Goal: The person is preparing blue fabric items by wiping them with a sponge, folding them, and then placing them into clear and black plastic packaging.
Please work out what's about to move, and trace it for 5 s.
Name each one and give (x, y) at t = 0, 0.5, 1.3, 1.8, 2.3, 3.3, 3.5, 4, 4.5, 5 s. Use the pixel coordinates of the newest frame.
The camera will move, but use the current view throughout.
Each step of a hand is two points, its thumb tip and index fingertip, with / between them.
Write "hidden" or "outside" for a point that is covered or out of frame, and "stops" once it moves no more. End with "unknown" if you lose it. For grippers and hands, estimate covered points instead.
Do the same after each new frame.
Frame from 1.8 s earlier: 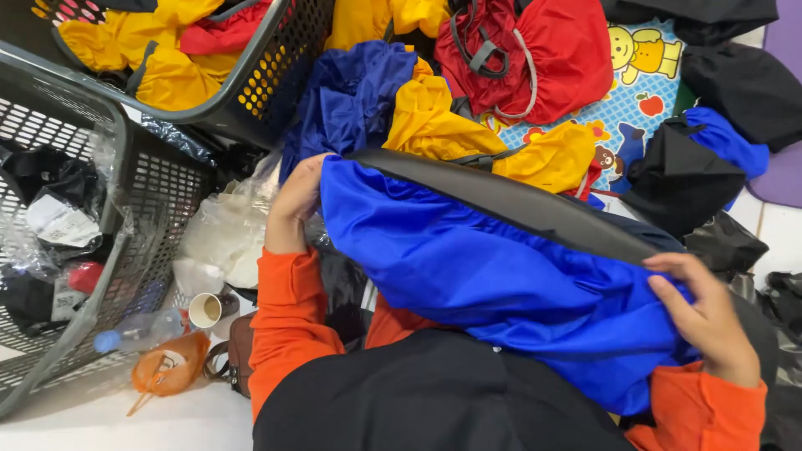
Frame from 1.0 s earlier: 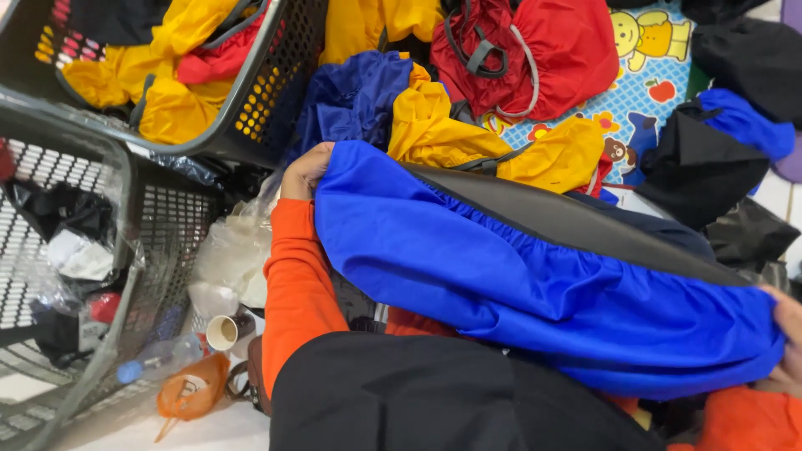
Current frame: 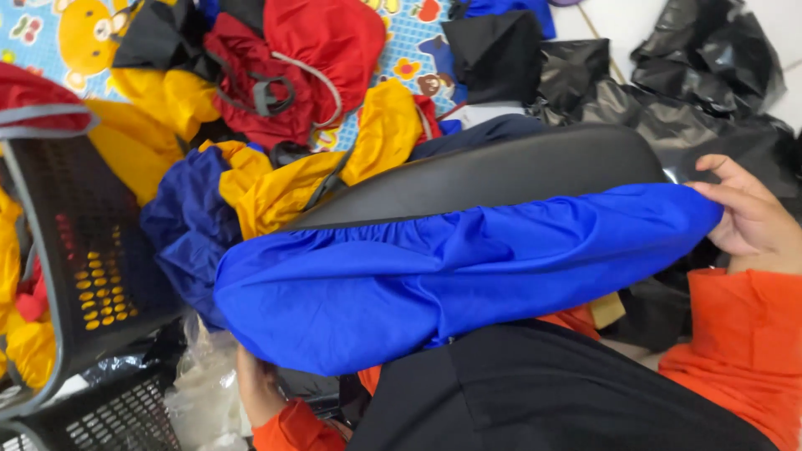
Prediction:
blue elastic fabric cover: (457, 269) (475, 266) (454, 228) (460, 231) (467, 234) (444, 247) (443, 244) (436, 246) (437, 250) (440, 243)
dark gray padded seat: (489, 175) (505, 171) hidden hidden hidden hidden hidden hidden hidden hidden
yellow sponge: (606, 309) (606, 309) (606, 309) (606, 309) (652, 265) (528, 266) (508, 245) (458, 290) (649, 167) (726, 129)
left hand: (232, 344)/(235, 339) (375, 215)/(383, 209) (352, 150)/(344, 145) (352, 169)/(341, 166) (424, 266)/(402, 218) (454, 289)/(414, 240) (451, 289)/(411, 242) (430, 276)/(402, 245) (455, 262)/(425, 230) (415, 246)/(358, 203)
right hand: (698, 188)/(699, 167) (674, 168)/(693, 165) (611, 142)/(603, 143) (614, 298)/(605, 279) (659, 280)/(662, 274) (532, 248)/(561, 218) (508, 260)/(504, 229) (454, 307)/(453, 280) (629, 155)/(696, 134) (724, 125)/(784, 95)

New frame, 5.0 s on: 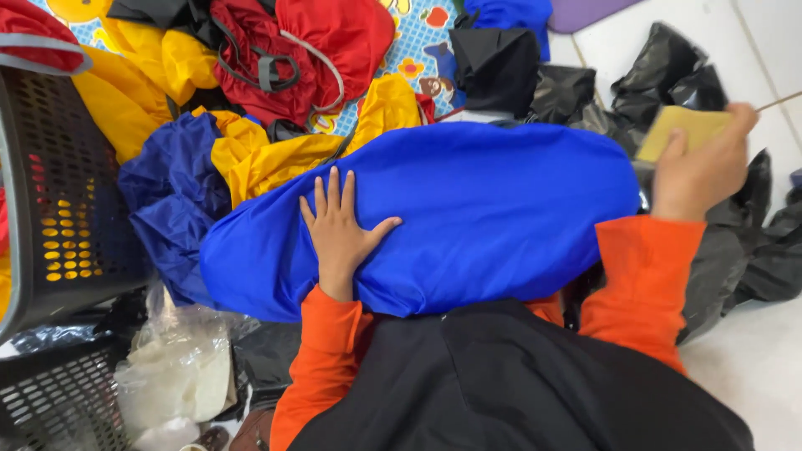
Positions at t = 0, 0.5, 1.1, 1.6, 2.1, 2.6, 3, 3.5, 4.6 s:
blue elastic fabric cover: (424, 219) (424, 216) (429, 222) (419, 217) (415, 224) (408, 226) (406, 237) (417, 233) (411, 240)
yellow sponge: (683, 135) (535, 111) (567, 159) (574, 130) (478, 242) (502, 214) (666, 188) (523, 221) (497, 237)
left hand: (400, 220)/(348, 171) (369, 201)/(348, 172) (369, 205)/(347, 175) (379, 214)/(346, 181) (361, 212)/(335, 183) (351, 218)/(325, 197) (360, 227)/(347, 202) (433, 303)/(435, 292) (429, 281)/(409, 248)
right hand: (681, 135)/(730, 111) (544, 98)/(550, 92) (562, 157)/(590, 134) (574, 130)/(594, 105) (480, 244)/(486, 213) (500, 218)/(525, 187) (674, 191)/(675, 173) (530, 213)/(534, 214) (509, 252)/(502, 245)

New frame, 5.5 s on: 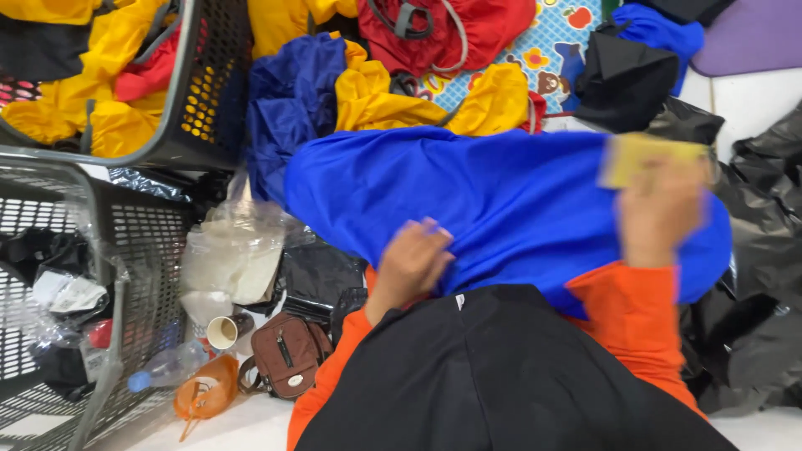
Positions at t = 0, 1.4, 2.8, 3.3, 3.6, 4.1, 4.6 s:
blue elastic fabric cover: (504, 213) (490, 203) (522, 217) (514, 217) (520, 214) (509, 215) (503, 215)
yellow sponge: (649, 163) (633, 125) (742, 210) (700, 258) (565, 270) (648, 235) (760, 219)
left hand: (450, 256)/(450, 235) (323, 150)/(306, 135) (414, 223)/(412, 205) (452, 241)/(451, 202) (506, 267)/(509, 216) (503, 272)/(503, 219) (499, 277)/(499, 226)
right hand: (646, 174)/(657, 165) (609, 152)/(638, 120) (699, 230)/(724, 209) (694, 264)/(693, 261) (572, 290)/(564, 276) (644, 255)/(648, 238) (736, 233)/(764, 217)

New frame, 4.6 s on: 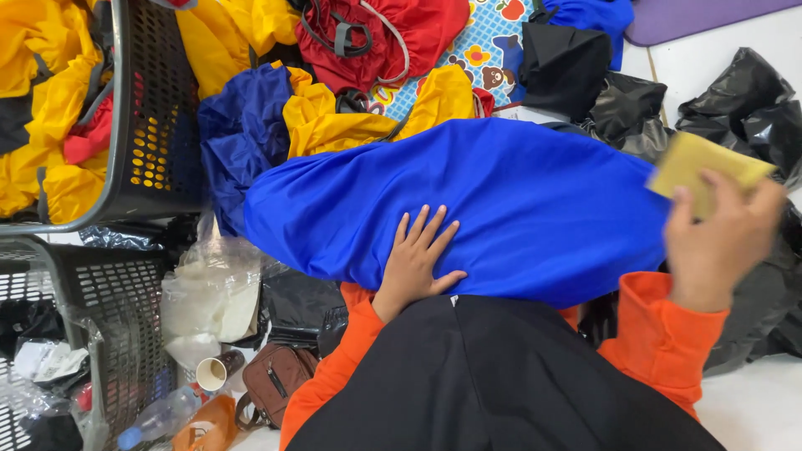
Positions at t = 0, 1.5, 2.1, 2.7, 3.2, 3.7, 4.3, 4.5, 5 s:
blue elastic fabric cover: (461, 210) (446, 208) (439, 202) (447, 208) (455, 216) (462, 214) stops
yellow sponge: (704, 175) (379, 136) (296, 120) (446, 94) (618, 140) (562, 199) (566, 232) (768, 223) (630, 213)
left hand: (467, 272)/(459, 223) (390, 261)/(376, 231) (387, 260)/(373, 230) (386, 261)/(372, 231) (399, 228)/(389, 196) (386, 181)/(385, 167) (380, 176)/(377, 163) (382, 178)/(377, 158) (446, 180)/(433, 143)
right hand: (685, 192)/(706, 173) (390, 142)/(385, 133) (305, 133)/(304, 128) (444, 110)/(443, 96) (617, 166)/(620, 153) (560, 218)/(567, 208) (565, 250)/(573, 239) (743, 231)/(764, 233) (631, 219)/(643, 222)

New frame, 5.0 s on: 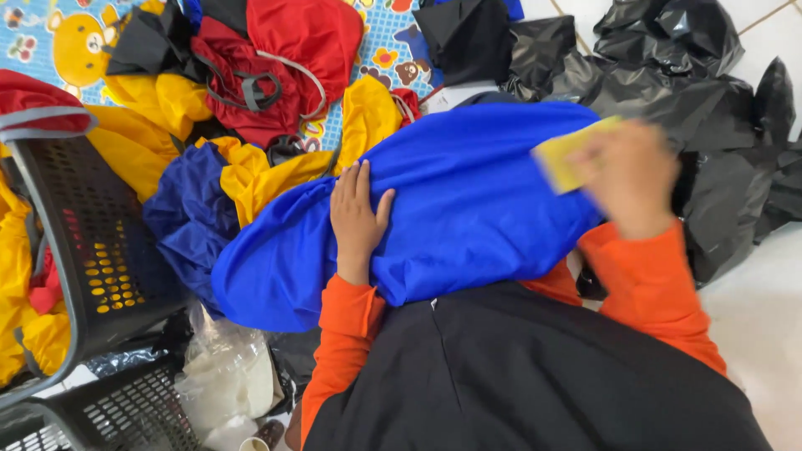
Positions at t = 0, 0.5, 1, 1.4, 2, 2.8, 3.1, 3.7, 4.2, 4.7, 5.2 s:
yellow sponge: (576, 155) (453, 201) (595, 124) (592, 102) (421, 213) (580, 146) (515, 203) (558, 189) (589, 133) (606, 122) (658, 104)
left hand: (393, 191)/(366, 162) (402, 201)/(357, 158) (402, 205)/(363, 161) (382, 227)/(369, 208) (400, 283)/(347, 233) (361, 256)/(350, 235) (356, 254)/(346, 235) (366, 252)/(356, 226) (467, 249)/(471, 224) (457, 244)/(458, 243) (463, 250)/(448, 253)
right hand: (579, 161)/(592, 159) (465, 221)/(461, 200) (588, 147)/(601, 125) (593, 133)/(598, 100) (439, 223)/(437, 199) (594, 159)/(595, 142) (526, 224)/(522, 210) (561, 209)/(566, 193) (587, 154)/(599, 148) (598, 133)/(614, 134) (644, 119)/(663, 123)

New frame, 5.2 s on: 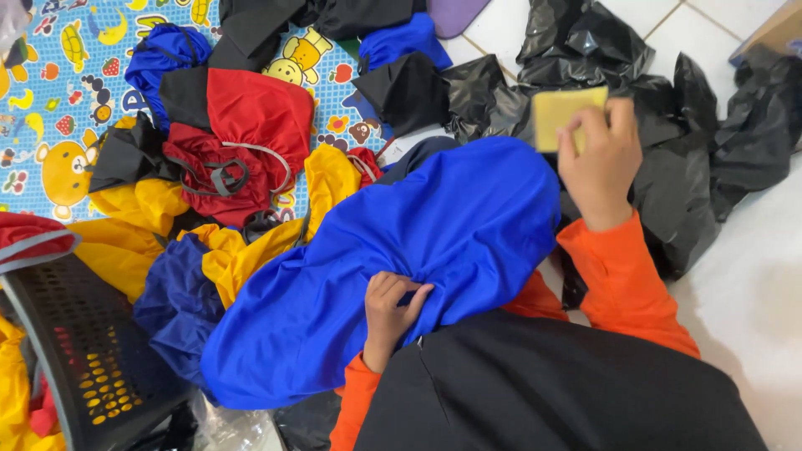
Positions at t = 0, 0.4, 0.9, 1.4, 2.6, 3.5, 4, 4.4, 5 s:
blue elastic fabric cover: (382, 266) (376, 271) (377, 272) (370, 272) (396, 268) (386, 263) (395, 257) (385, 262) (368, 292)
yellow sponge: (568, 118) (473, 152) (424, 182) (495, 226) (546, 272) stops
left hand: (431, 285)/(418, 290) (428, 283)/(414, 290) (428, 283)/(412, 292) (425, 280)/(412, 288) (193, 381)/(215, 355) (426, 243)/(403, 204) (431, 247)/(416, 210) (425, 244)/(409, 214) (402, 269)/(395, 256)
right hand: (563, 132)/(578, 132) (483, 164)/(491, 155) (439, 188)/(436, 186) (504, 241)/(498, 231) (549, 119)/(526, 140) (515, 152)/(512, 155) (522, 102)/(533, 97) (491, 101)/(497, 96) (473, 185)/(476, 159)

